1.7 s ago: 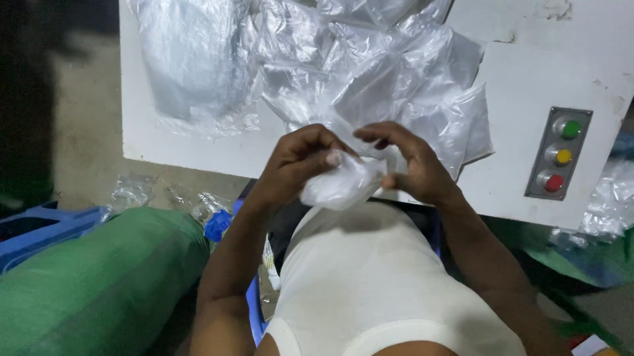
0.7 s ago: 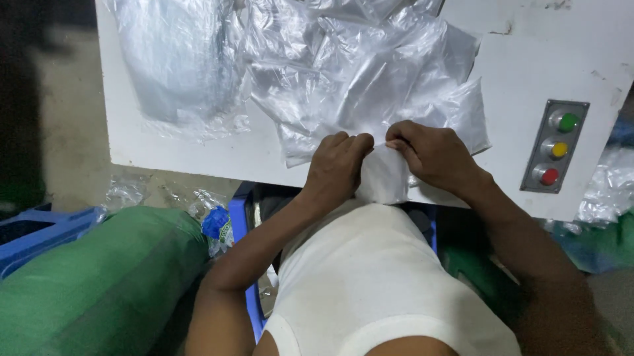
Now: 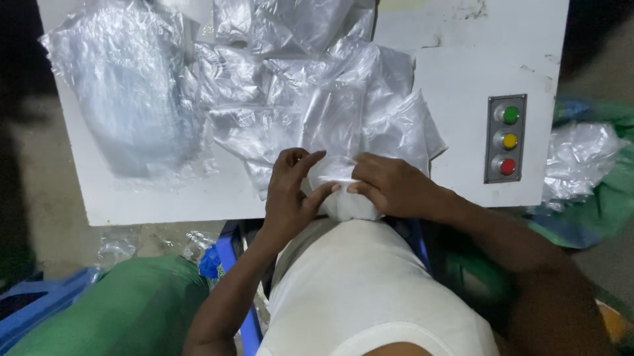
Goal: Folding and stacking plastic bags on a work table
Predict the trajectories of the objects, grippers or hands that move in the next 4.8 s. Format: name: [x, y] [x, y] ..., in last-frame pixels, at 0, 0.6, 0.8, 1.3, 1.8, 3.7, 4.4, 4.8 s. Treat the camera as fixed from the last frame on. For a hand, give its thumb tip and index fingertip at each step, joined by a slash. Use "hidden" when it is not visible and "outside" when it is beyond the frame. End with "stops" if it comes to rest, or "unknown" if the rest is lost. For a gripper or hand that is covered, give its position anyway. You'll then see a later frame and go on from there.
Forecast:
small clear plastic bag: [345, 192] [344, 190] [341, 194] [337, 189] [340, 188] [303, 175] [358, 171] [367, 194]
left hand: [340, 186]/[325, 160] [327, 167]/[336, 161] [340, 154]/[345, 155] [288, 126]/[282, 106] [331, 175]/[327, 169] [297, 181]/[288, 193] [364, 185]/[359, 181] [361, 202]/[361, 201]
right hand: [350, 184]/[357, 185] [351, 188]/[358, 181] [343, 196]/[351, 189] [350, 190]/[355, 184] [342, 171]/[340, 160] unknown

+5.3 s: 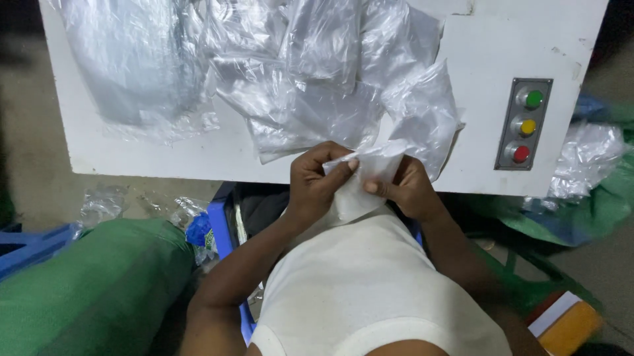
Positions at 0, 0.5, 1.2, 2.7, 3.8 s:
small clear plastic bag: [362, 178] [374, 169] [332, 160] [381, 196] [327, 187]
small clear plastic bag: [424, 117] [435, 112] [436, 105] [419, 174] hidden
small clear plastic bag: [399, 42] [399, 42] [399, 42] [399, 42] [390, 70]
left hand: [355, 161]/[356, 164] [375, 171]/[373, 149] [349, 181]/[349, 146] [382, 187]/[381, 187] [324, 185]/[315, 175]
right hand: [366, 182]/[367, 169] [413, 144]/[458, 127] [427, 106]/[449, 91] [415, 122]/[403, 131] [386, 81]/[403, 25]

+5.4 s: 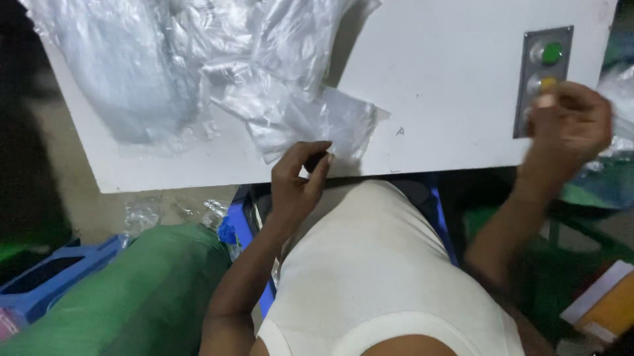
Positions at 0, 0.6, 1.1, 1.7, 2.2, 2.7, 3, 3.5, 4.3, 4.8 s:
small clear plastic bag: [332, 124] [367, 160] [390, 96] [383, 94] [384, 125] [385, 143] [385, 148] [370, 141] [328, 105] [387, 102]
left hand: [330, 159]/[330, 148] [345, 158]/[352, 146] [409, 114]/[403, 77] [378, 117]/[375, 93] [375, 109]/[371, 96] [374, 133]/[367, 129] [370, 125]/[366, 125] [361, 138]/[356, 138] [330, 120]/[325, 131] [395, 116]/[393, 113]
right hand: [541, 97]/[557, 96] [385, 123]/[367, 115] [369, 130]/[377, 86] [389, 116]/[391, 78] [388, 100]/[388, 88] [384, 128]/[394, 122] [387, 126]/[400, 124] [494, 17]/[496, 8] outside [404, 93]/[412, 114]

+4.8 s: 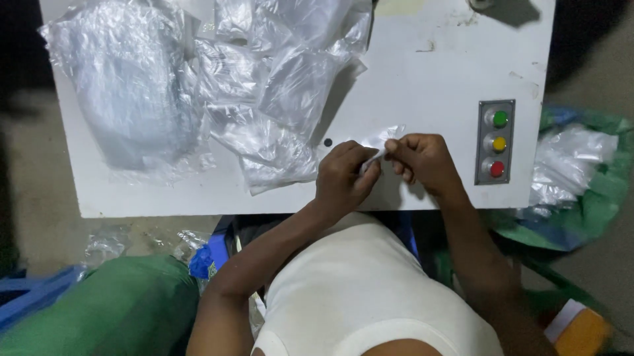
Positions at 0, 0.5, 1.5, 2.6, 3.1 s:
small clear plastic bag: [376, 150] [447, 124] stops
small clear plastic bag: [299, 91] [302, 87] [429, 93] [432, 83] [432, 83]
small clear plastic bag: [256, 133] [256, 133] [256, 133] [370, 161] [353, 155]
left hand: [378, 158]/[376, 156] [306, 89]/[290, 71] [337, 177]/[342, 160] [324, 150]/[331, 139] [322, 147]/[326, 138]
right hand: [385, 139]/[391, 157] [416, 126]/[435, 107] [434, 113]/[453, 92] [336, 166]/[352, 119] [330, 155]/[329, 127]

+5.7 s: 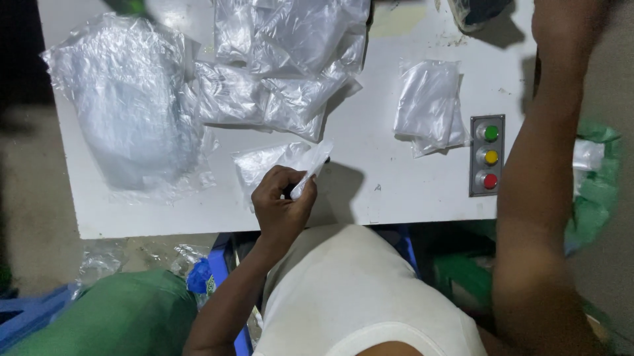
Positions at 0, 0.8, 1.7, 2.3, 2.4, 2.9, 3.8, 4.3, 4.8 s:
small clear plastic bag: [312, 166] [360, 168] [409, 145] hidden hidden hidden hidden hidden hidden
small clear plastic bag: [266, 168] [266, 168] [266, 168] [279, 166] [292, 165] [347, 182] [357, 204] [339, 193] [307, 173]
left hand: [309, 176]/[307, 178] [360, 175]/[359, 177] [385, 153]/[370, 133] [301, 185]/[301, 182] [307, 188]/[309, 182] [321, 173]/[317, 159] [343, 188]/[341, 184] [330, 191]/[320, 195] [300, 194]/[299, 187]
right hand: outside [371, 162]/[378, 163] [400, 144]/[425, 129] [510, 140]/[527, 133] [458, 148]/[473, 135] [361, 184]/[372, 160] [362, 187]/[370, 181] [429, 113]/[424, 114] [540, 4]/[543, 8]

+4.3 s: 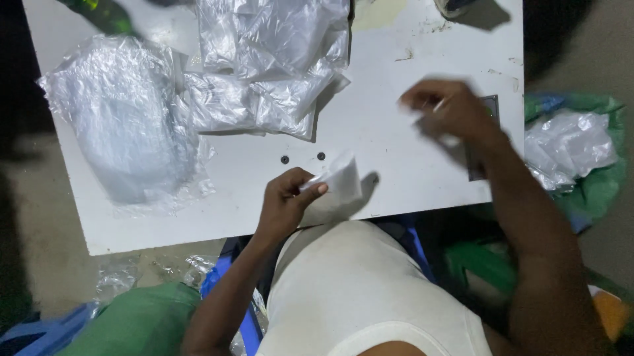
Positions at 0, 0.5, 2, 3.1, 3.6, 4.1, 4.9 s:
small clear plastic bag: [335, 188] [300, 171] [294, 218] [276, 211] [309, 226] [279, 208] [282, 232]
small clear plastic bag: hidden hidden [252, 35] [223, 155] [223, 165] [276, 176] [297, 202]
left hand: [324, 186]/[314, 192] [294, 191]/[292, 184] [273, 211]/[280, 205] [261, 179]/[258, 171] [304, 236]/[300, 211] [275, 225]/[259, 187] [267, 240]/[262, 207]
right hand: [416, 100]/[411, 101] outside [311, 30]/[285, 6] [266, 230]/[263, 220] [250, 153]/[257, 131] [302, 194]/[300, 185] [244, 125]/[224, 94]

